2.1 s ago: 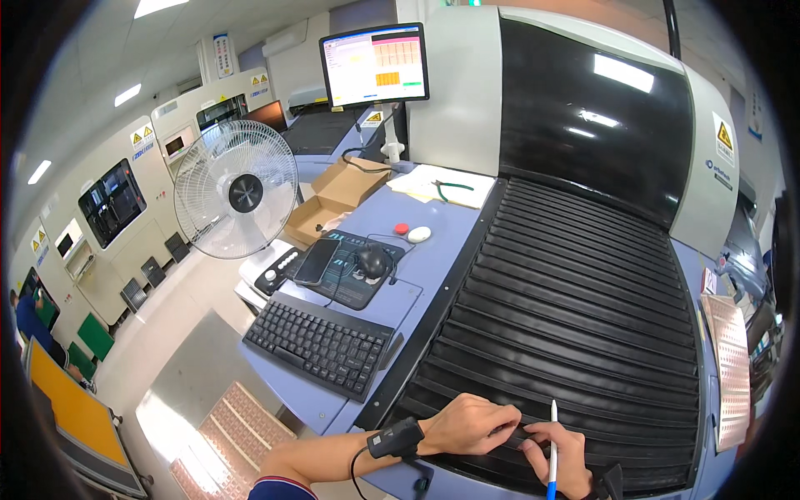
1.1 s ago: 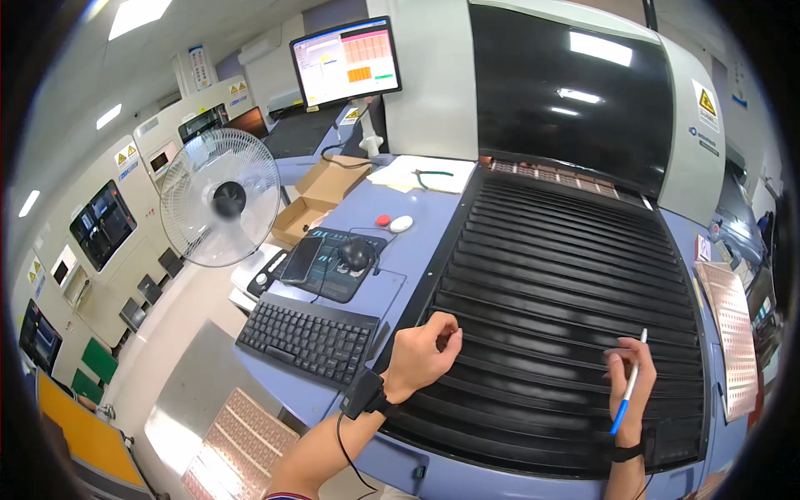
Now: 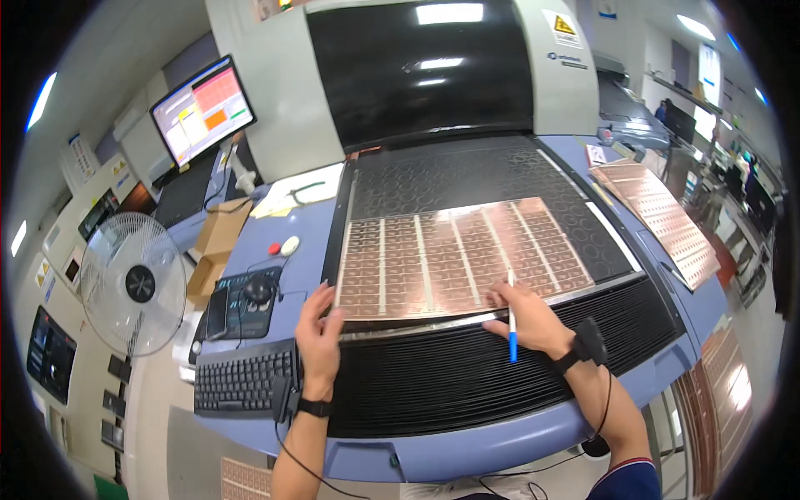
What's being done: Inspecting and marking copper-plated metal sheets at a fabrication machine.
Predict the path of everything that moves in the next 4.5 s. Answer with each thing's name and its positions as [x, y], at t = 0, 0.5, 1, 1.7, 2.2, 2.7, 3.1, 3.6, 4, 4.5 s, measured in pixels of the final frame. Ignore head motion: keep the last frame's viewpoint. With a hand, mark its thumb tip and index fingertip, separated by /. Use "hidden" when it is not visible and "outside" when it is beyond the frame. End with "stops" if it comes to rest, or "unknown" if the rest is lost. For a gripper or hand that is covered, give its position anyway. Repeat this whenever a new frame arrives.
white pen with blue cap: [511, 317] [593, 223] [519, 306] [513, 339] [510, 343] [509, 339] [505, 337] [482, 338] stops
copper-plated patterned sheet: [460, 260] [522, 124] [439, 251] [455, 262] [471, 260] stops
left hand: [337, 312]/[329, 291] [410, 349]/[393, 301] [376, 328]/[351, 303] [370, 349]/[346, 326] [249, 426]/[218, 414] [410, 487]/[390, 467] [363, 477]/[346, 459] [252, 435]/[243, 423] [233, 415]/[224, 405] [238, 413]/[221, 402]
right hand: [490, 322]/[493, 293] [563, 188]/[548, 186] [497, 304]/[502, 277] [492, 336]/[501, 312] [495, 339]/[504, 318] [494, 336]/[502, 314] [488, 334]/[492, 306] [466, 337]/[472, 309] stops

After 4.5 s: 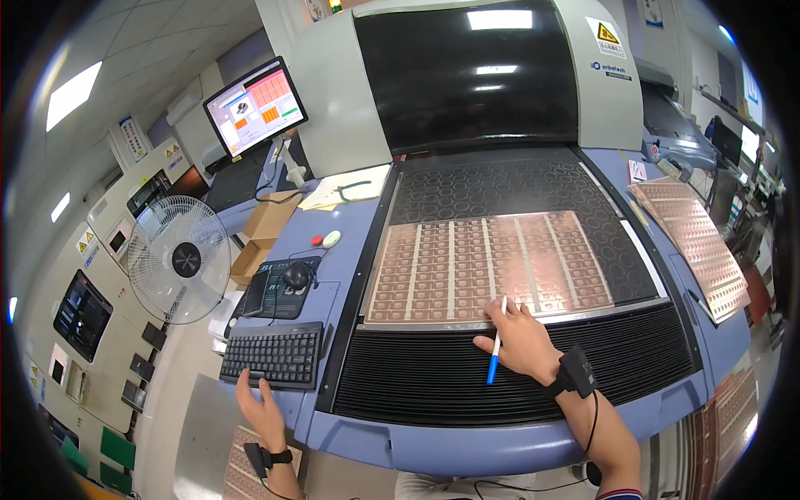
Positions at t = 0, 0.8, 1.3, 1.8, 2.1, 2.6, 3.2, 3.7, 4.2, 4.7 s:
white pen with blue cap: [498, 340] [503, 347] [504, 345] [497, 349] [497, 349] [499, 348] [511, 377] [493, 387] [490, 395] [492, 398]
left hand: [261, 383]/[246, 371] [395, 474]/[383, 454] [397, 469]/[385, 449] [324, 444]/[316, 429] [264, 392]/[249, 378] [300, 368]/[295, 358] [453, 367]/[456, 356] [446, 389]/[452, 381] [450, 383]/[455, 372] [451, 376]/[455, 367]
right hand: [479, 341]/[493, 312] [483, 349]/[495, 314] [483, 344]/[498, 313] [476, 354]/[491, 318] [478, 355]/[489, 319] [480, 352]/[490, 316] [486, 373]/[484, 348] [468, 386]/[468, 362] [468, 395]/[464, 373] [470, 396]/[465, 375]

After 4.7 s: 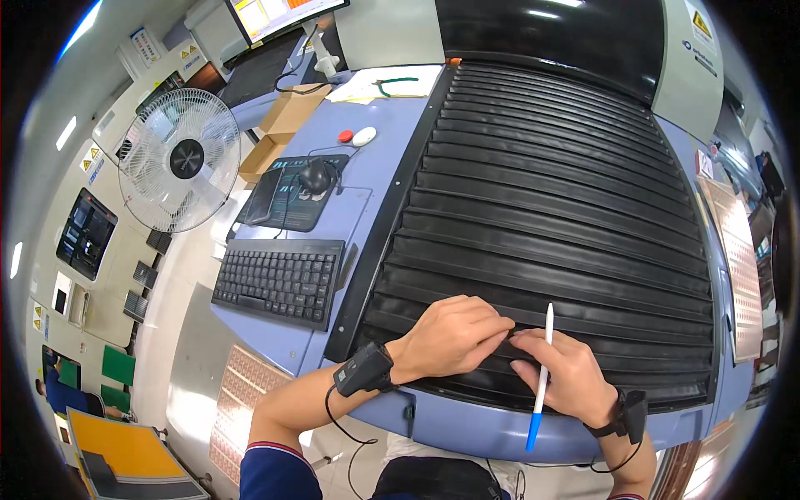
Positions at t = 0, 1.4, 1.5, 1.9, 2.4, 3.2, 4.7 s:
white pen with blue cap: [542, 377] [560, 389] [560, 391] [550, 384] [550, 390] [570, 348] [628, 310]
left hand: [499, 337]/[506, 327] [671, 266]/[686, 224] [666, 260]/[676, 223] [643, 238]/[651, 224] [648, 276]/[663, 260] [499, 326]/[504, 307] [483, 254]/[478, 251]
right hand: [517, 368]/[519, 342] [514, 386]/[508, 354] [510, 386]/[505, 358] [506, 371]/[500, 352] [501, 385]/[495, 356] [540, 338]/[539, 308] [594, 279]/[595, 264]

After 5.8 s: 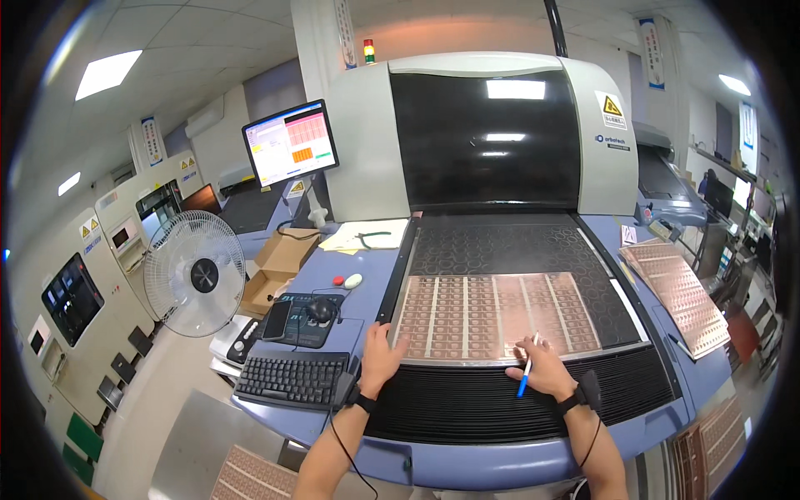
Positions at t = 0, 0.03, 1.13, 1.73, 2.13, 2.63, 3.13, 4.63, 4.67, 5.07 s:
white pen with blue cap: [528, 366] [527, 365] [551, 376] [557, 420] [580, 428] [568, 455] [560, 463] [616, 440] [617, 438] [618, 417]
copper-plated patterned sheet: [495, 316] [494, 315] [488, 307] [385, 355] [374, 442] [384, 453] [386, 452] [261, 449] [251, 459] [196, 493]
left hand: [406, 338]/[387, 326] [407, 339]/[388, 326] [429, 348]/[411, 323] [433, 415]/[422, 396] outside/[295, 495] [289, 492]/[292, 478] [289, 494]/[286, 475] outside outside outside
right hand: [509, 375]/[521, 344] [509, 376]/[521, 345] [545, 357]/[546, 336] [536, 424]/[551, 385] [555, 423]/[547, 420] [528, 458]/[530, 455] [521, 461]/[523, 460] [590, 441]/[589, 445] [593, 439]/[592, 444] [600, 417]/[596, 419]

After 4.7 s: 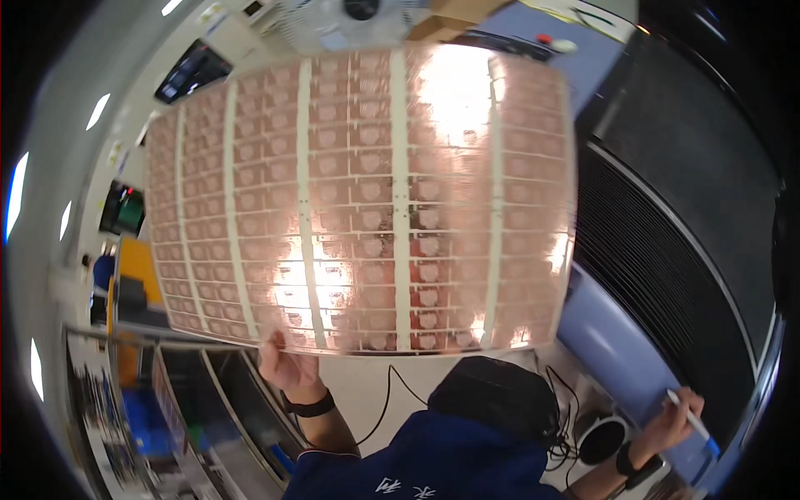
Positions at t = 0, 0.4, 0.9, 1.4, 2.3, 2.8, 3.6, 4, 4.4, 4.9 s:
white pen with blue cap: [692, 421] [704, 399] [706, 405] [704, 411] [692, 415] outside outside outside hidden [697, 436]
copper-plated patterned sheet: [356, 204] [277, 247] [315, 278] [330, 276] [327, 274] hidden hidden hidden hidden hidden
left hand: [267, 352]/[268, 315] [266, 349]/[265, 339] [306, 323]/[309, 319] [337, 327]/[337, 335] [353, 306]/[349, 297] [376, 257]/[372, 252] [475, 146]/[467, 123] [598, 160]/[610, 141] [604, 158]/[614, 143] [613, 169]/[622, 152]
right hand: [684, 399]/[678, 402] [699, 380]/[694, 378] [700, 384]/[695, 381] [700, 389]/[694, 389] [686, 392]/[678, 398] [686, 490]/[691, 488] outside unknown

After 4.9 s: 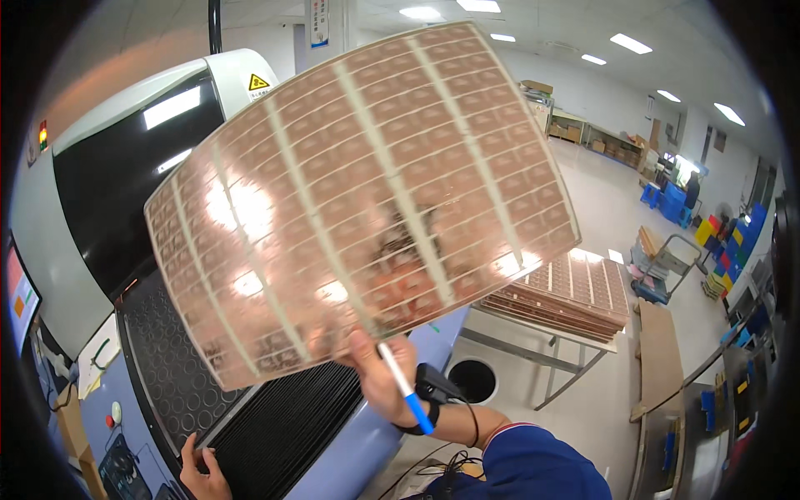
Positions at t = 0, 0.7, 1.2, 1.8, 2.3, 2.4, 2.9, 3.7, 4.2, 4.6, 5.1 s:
white pen with blue cap: [405, 389] [466, 349] [475, 338] [318, 277] [310, 431] [294, 420] [314, 334] [315, 346] [310, 348] [292, 351] [256, 429]
copper-plated patterned sheet: [356, 206] [302, 262] [317, 261] [225, 388] [165, 397] [170, 400] [209, 363] [215, 360] stops
left hand: [205, 451]/[192, 436] [218, 446]/[206, 431] [218, 445]/[205, 430] [201, 460]/[197, 426] [179, 441]/[174, 428] [182, 439]/[178, 427] [195, 445]/[183, 437] [218, 454]/[192, 446] unknown
right hand: [354, 333]/[341, 327] [423, 323]/[416, 324] [435, 314]/[422, 301] [277, 295]/[282, 299] [296, 434]/[271, 414] [290, 413]/[269, 404] [305, 335]/[297, 322] [306, 351]/[300, 332] [304, 353]/[303, 338] [279, 354]/[274, 338] [238, 429]/[232, 419]

